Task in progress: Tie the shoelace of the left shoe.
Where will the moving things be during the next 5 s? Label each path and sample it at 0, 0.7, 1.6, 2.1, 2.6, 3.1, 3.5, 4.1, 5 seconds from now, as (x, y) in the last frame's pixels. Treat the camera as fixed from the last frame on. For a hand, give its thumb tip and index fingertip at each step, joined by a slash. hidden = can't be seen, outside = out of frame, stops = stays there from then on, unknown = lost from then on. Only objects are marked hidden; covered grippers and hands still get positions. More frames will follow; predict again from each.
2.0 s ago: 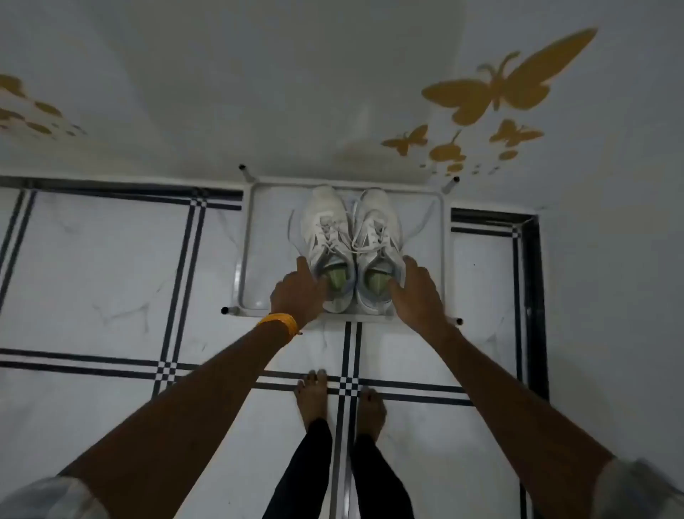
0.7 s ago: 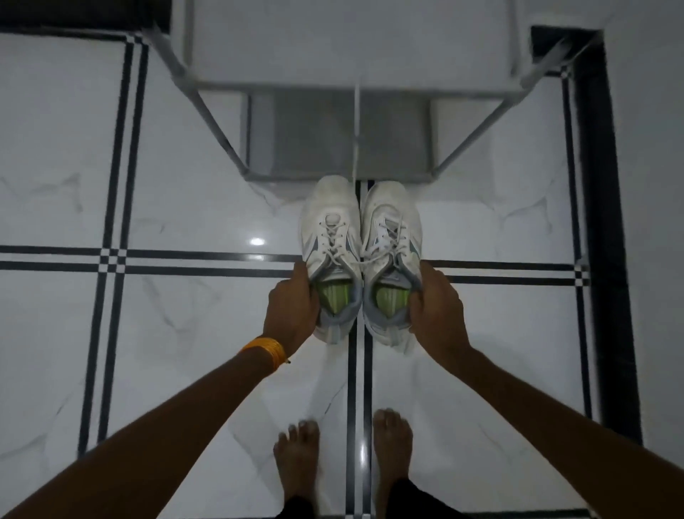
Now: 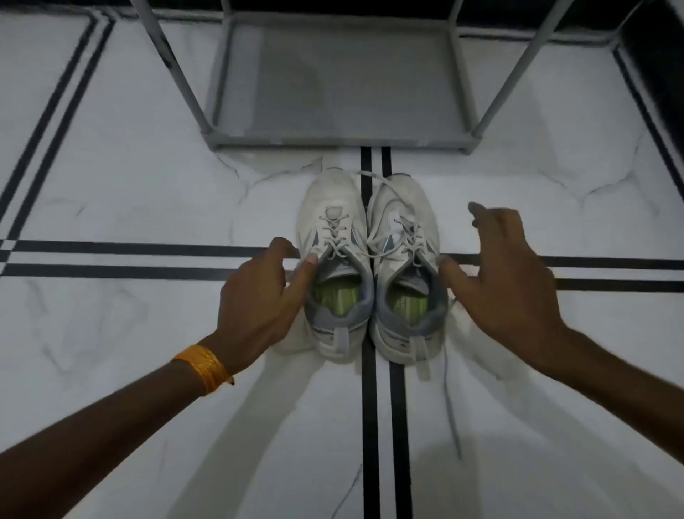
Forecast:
white left sneaker with laces: (336, 262) (336, 282) (336, 291) (335, 313) (331, 313) (330, 313) (333, 305) (333, 308) (338, 285)
left hand: (314, 252)/(298, 254) (317, 263)/(302, 273) (309, 254)/(276, 262) (383, 223)/(357, 212) (356, 140)/(346, 186) (351, 125)/(343, 174) (339, 155)/(347, 103) (345, 151)/(349, 173) (299, 253)/(303, 249)
right hand: (439, 257)/(464, 213) (347, 264)/(373, 265) (370, 261)/(404, 267) (332, 130)/(369, 158) (355, 158)/(356, 190) (391, 88)/(379, 131) outside/(395, 9) (366, 128)/(373, 143) (396, 227)/(392, 221)

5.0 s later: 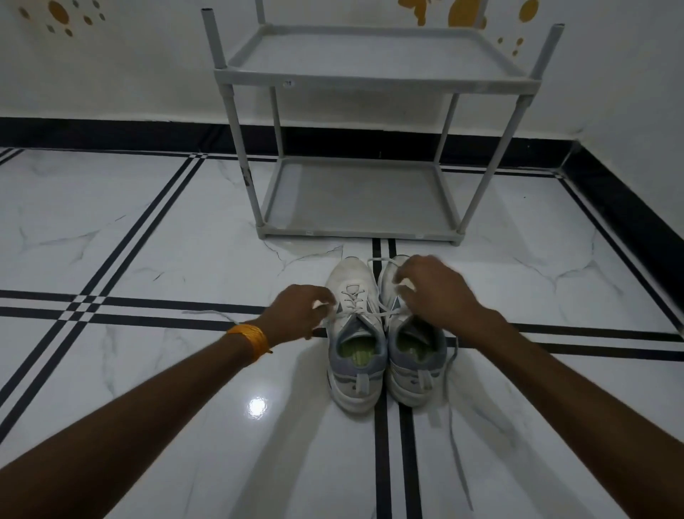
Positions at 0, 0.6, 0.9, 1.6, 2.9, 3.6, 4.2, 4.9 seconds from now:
left hand: (326, 305)/(328, 304) (320, 329)/(335, 312) (324, 325)/(327, 315) (344, 279)/(353, 289) (357, 296)/(353, 292) (352, 301)/(347, 295) (345, 293)/(350, 301) (326, 297)/(326, 297)
right hand: (399, 285)/(396, 282) (393, 322)/(387, 318) (384, 329)/(383, 332) (375, 278)/(363, 277) (354, 301)/(357, 295) (358, 302)/(350, 295) (365, 298)/(360, 298) (382, 305)/(387, 309)

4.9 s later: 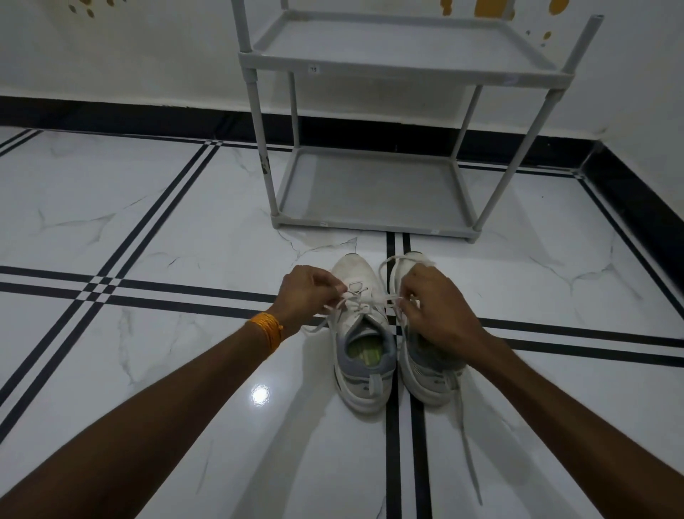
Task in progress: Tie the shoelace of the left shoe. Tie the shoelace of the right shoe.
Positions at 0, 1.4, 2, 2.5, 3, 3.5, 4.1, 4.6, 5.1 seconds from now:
white left sneaker with laces: (362, 330) (359, 326) (351, 327) (345, 329) (328, 320) (324, 313) stops
white right sneaker with laces: (425, 332) (425, 332) (425, 332) (425, 332) (425, 332) (440, 326) (420, 330) (415, 332) (434, 337)
left hand: (342, 288)/(342, 288) (317, 297)/(322, 276) (344, 321)/(334, 307) (325, 301)/(312, 325) (306, 285)/(298, 308) (422, 316)/(417, 314) (404, 311)/(389, 317) (407, 325)/(383, 321) (427, 262)/(399, 278)
right hand: (398, 298)/(404, 302) (413, 296)/(408, 282) (380, 325)/(382, 335) (389, 329)/(381, 318) (365, 319)/(361, 317) (453, 327)/(456, 329) (419, 314)/(428, 320) (409, 330)/(441, 329) (450, 246)/(459, 277)

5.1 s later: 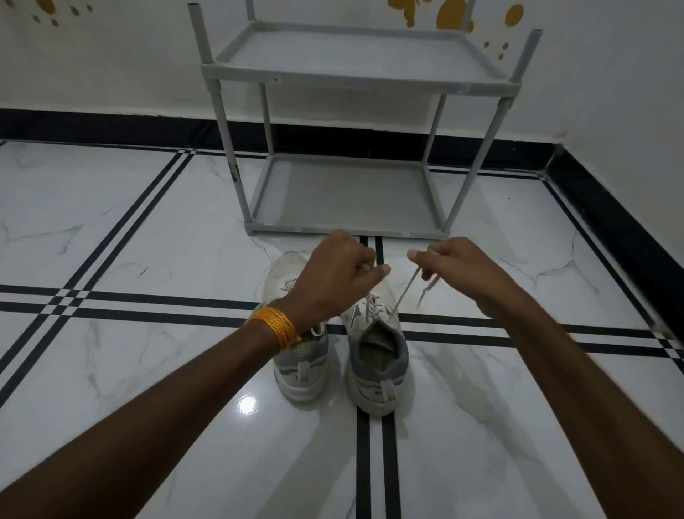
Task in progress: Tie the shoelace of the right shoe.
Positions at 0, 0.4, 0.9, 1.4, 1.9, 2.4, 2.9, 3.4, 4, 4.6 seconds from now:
left hand: (387, 264)/(360, 280) (391, 277)/(374, 278) (389, 239)/(387, 276) (385, 301)/(387, 294) (386, 282)/(375, 288) (374, 251)/(385, 268) (319, 291)/(311, 292) (364, 312)/(358, 315) (340, 326)/(365, 306) (360, 302)/(342, 314)
right hand: (408, 247)/(419, 277) (390, 243)/(386, 253) (393, 262)/(392, 272) (410, 183)/(420, 194) (403, 263)/(406, 263) (379, 277)/(384, 277) (451, 315)/(458, 309) (390, 324)/(392, 326) (401, 330)/(401, 319) (398, 307)/(402, 327)

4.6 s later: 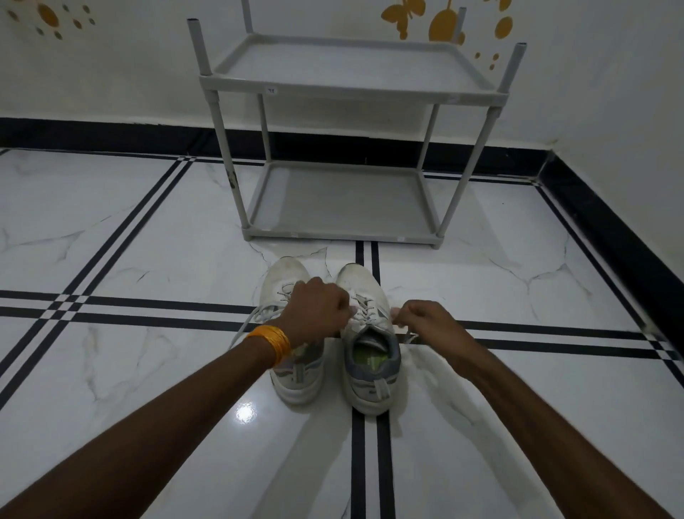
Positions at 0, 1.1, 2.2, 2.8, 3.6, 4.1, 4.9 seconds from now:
left hand: (355, 304)/(337, 316) (378, 304)/(370, 299) (370, 301)/(379, 294) (367, 296)/(376, 309) (330, 307)/(335, 305) (344, 302)/(339, 304) (315, 312)/(319, 312)
right hand: (392, 309)/(396, 329) (380, 304)/(383, 298) (375, 320)/(376, 303) (377, 303)/(380, 293) (408, 325)/(414, 335) (410, 315)/(413, 319) (426, 341)/(419, 333)

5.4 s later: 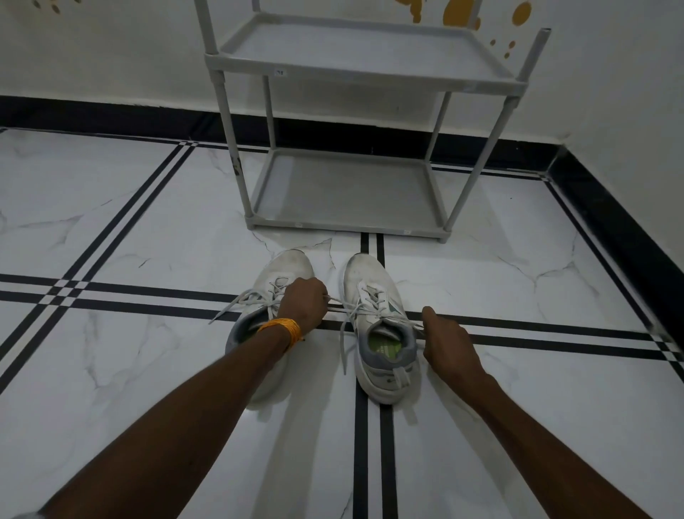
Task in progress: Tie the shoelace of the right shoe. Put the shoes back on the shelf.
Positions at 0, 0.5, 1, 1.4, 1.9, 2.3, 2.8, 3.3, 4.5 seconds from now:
white left sneaker with laces: (265, 312) (265, 312) (265, 312) (265, 312) (265, 312) (268, 331) (296, 314) (326, 241) (344, 7)
white right sneaker with laces: (379, 326) (380, 327) (378, 327) (378, 327) (376, 327) (374, 328) (358, 318) (396, 244) outside
left hand: (322, 298)/(322, 300) (365, 295)/(369, 273) (368, 306)/(363, 304) (372, 291)/(360, 310) (364, 291)/(353, 309) (322, 276)/(314, 257) (278, 310)/(275, 294) (310, 238)/(307, 216) outside
right hand: (437, 338)/(428, 327) (419, 300)/(416, 287) (386, 317)/(400, 323) (389, 322)/(395, 312) (391, 322)/(399, 318) (387, 315)/(397, 303) (377, 316)/(383, 319) (423, 254)/(420, 242) outside

